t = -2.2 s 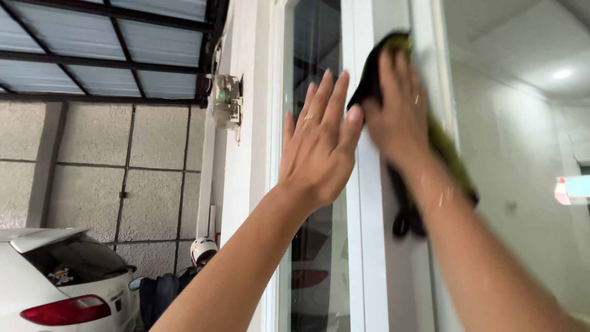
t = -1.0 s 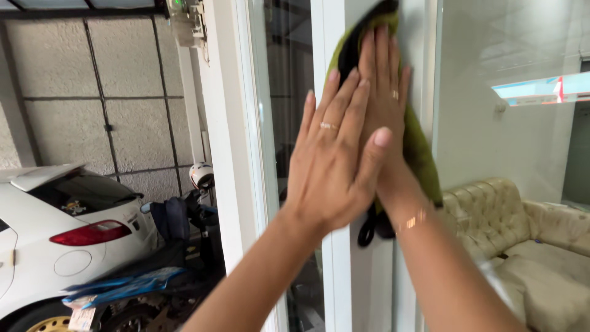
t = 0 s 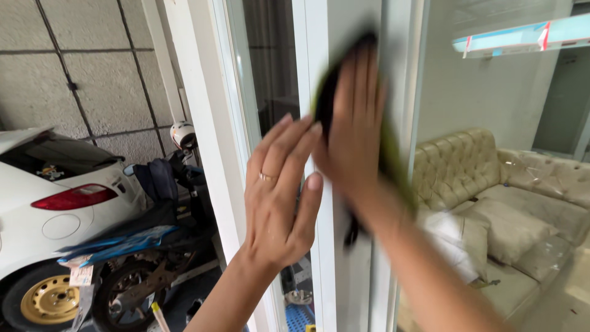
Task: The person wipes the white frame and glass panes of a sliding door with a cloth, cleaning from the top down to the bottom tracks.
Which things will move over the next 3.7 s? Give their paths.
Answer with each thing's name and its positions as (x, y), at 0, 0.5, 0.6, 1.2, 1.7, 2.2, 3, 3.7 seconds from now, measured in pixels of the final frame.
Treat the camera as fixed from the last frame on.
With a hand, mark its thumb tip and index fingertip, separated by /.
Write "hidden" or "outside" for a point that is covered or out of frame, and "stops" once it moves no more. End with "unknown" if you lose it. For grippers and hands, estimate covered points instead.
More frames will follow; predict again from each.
green and black cleaning cloth: (361, 138) (361, 243) (354, 277) (367, 87) (360, 231) (356, 242) (363, 247) (363, 254)
left hand: (311, 173)/(312, 129) (310, 189)/(307, 147) (311, 191)/(311, 150) (300, 163)/(289, 118) (347, 231)/(350, 205) (382, 236)/(352, 185) (368, 244)/(379, 206) (372, 245)/(372, 236)
right hand: (317, 118)/(353, 65) (317, 235)/(347, 197) (317, 279)/(340, 244) (308, 43)/outside (312, 222)/(331, 183) (372, 198)/(362, 185) unknown

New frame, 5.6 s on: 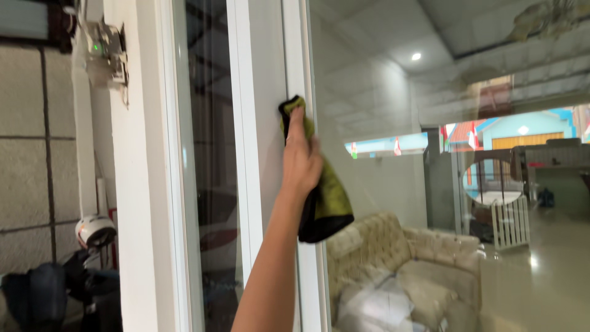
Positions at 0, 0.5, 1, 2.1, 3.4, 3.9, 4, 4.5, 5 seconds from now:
green and black cleaning cloth: (318, 180) (316, 186) (313, 165) (312, 19) (347, 58) outside (319, 19) (327, 77) (326, 177)
left hand: (314, 137)/(297, 105) (307, 147)/(297, 109) (307, 125)/(296, 91) outside (344, 18)/outside outside outside (318, 45)/(294, 14) (295, 117)/(311, 106)

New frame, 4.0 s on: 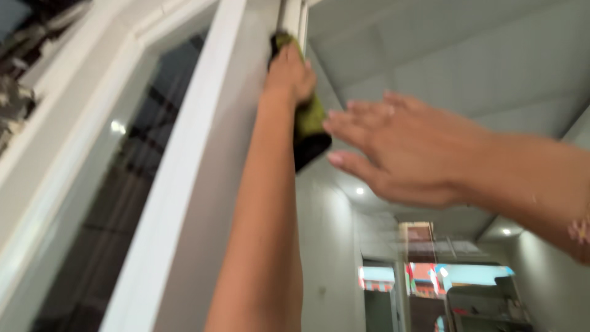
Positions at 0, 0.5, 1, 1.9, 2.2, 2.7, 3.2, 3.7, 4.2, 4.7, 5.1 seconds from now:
green and black cleaning cloth: (304, 106) (312, 160) (309, 302) (316, 204) outside outside outside outside outside outside outside
left hand: (308, 58)/(293, 40) (307, 124)/(285, 88) (274, 198)/(292, 189) (265, 221)/(255, 169) (277, 292)/(277, 234) outside outside outside outside outside outside
right hand: (340, 157)/(333, 112) (331, 155)/(329, 111) (286, 242)/(288, 204) (288, 171)/(291, 130) outside/(280, 285) outside outside/(291, 318) outside outside outside outside/(298, 302)

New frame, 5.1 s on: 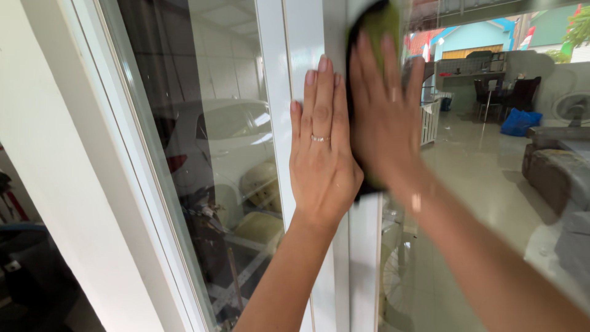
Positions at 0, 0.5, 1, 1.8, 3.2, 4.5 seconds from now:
green and black cleaning cloth: (376, 101) (363, 244) (373, 133) (373, 278) (417, 198) (376, 140)
left hand: (330, 139)/(335, 74) (329, 137)/(338, 79) (324, 134)/(331, 82) (334, 134)/(352, 81) (356, 95)/(373, 27) (389, 104)/(361, 61)
right hand: (351, 105)/(355, 54) (358, 231)/(356, 198) (338, 135)/(347, 93) (365, 299)/(360, 262) (421, 159)/(406, 152) (343, 166)/(364, 120)

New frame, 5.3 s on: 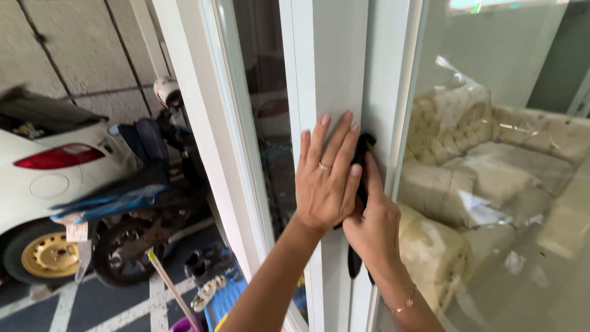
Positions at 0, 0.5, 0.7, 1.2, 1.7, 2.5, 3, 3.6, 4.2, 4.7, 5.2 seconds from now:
green and black cleaning cloth: (360, 198) (349, 251) (349, 245) (341, 273) (338, 239) (348, 258) (331, 287) (331, 266) (341, 289) (340, 264) (339, 311)
left hand: (354, 162)/(352, 124) (351, 160)/(350, 124) (350, 159)/(350, 124) (350, 156)/(348, 121) (346, 158)/(343, 125) (343, 157)/(342, 125) (343, 156)/(343, 125) (341, 167)/(339, 137) (316, 203)/(321, 176) (322, 286)/(318, 263) (314, 281)/(310, 275)
right hand: (350, 193)/(369, 154) (351, 244)/(360, 208) (356, 218)/(360, 182) (346, 266)/(355, 236) (350, 202)/(353, 174) (360, 244)/(368, 226) (332, 287)/(341, 265) (339, 261)/(340, 255) (352, 284)/(354, 278) (339, 272)/(339, 249) (340, 299)/(337, 291)

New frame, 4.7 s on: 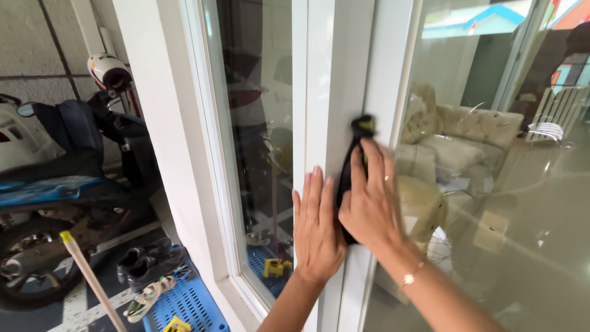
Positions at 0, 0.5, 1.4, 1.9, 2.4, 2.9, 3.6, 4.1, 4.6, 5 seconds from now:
green and black cleaning cloth: (357, 175) (351, 255) (361, 275) (348, 250) (350, 243) (363, 281) (359, 263) (343, 269) (337, 273) (330, 320)
left hand: (330, 216)/(326, 177) (316, 215)/(317, 193) (312, 224)/(312, 203) (313, 224)/(311, 203) (308, 225)/(311, 205) (305, 228)/(312, 206) (308, 231)/(313, 209) (310, 231)/(313, 211) (313, 229)/(313, 210) (306, 227)/(314, 209)
right hand: (355, 188)/(355, 152) (351, 238)/(349, 224) (356, 244)/(348, 220) (340, 221)/(341, 197) (344, 213)/(344, 185) (354, 234)/(370, 219) (359, 212)/(362, 206) (340, 217)/(335, 201) (329, 254)/(334, 221) (333, 304)/(330, 275)

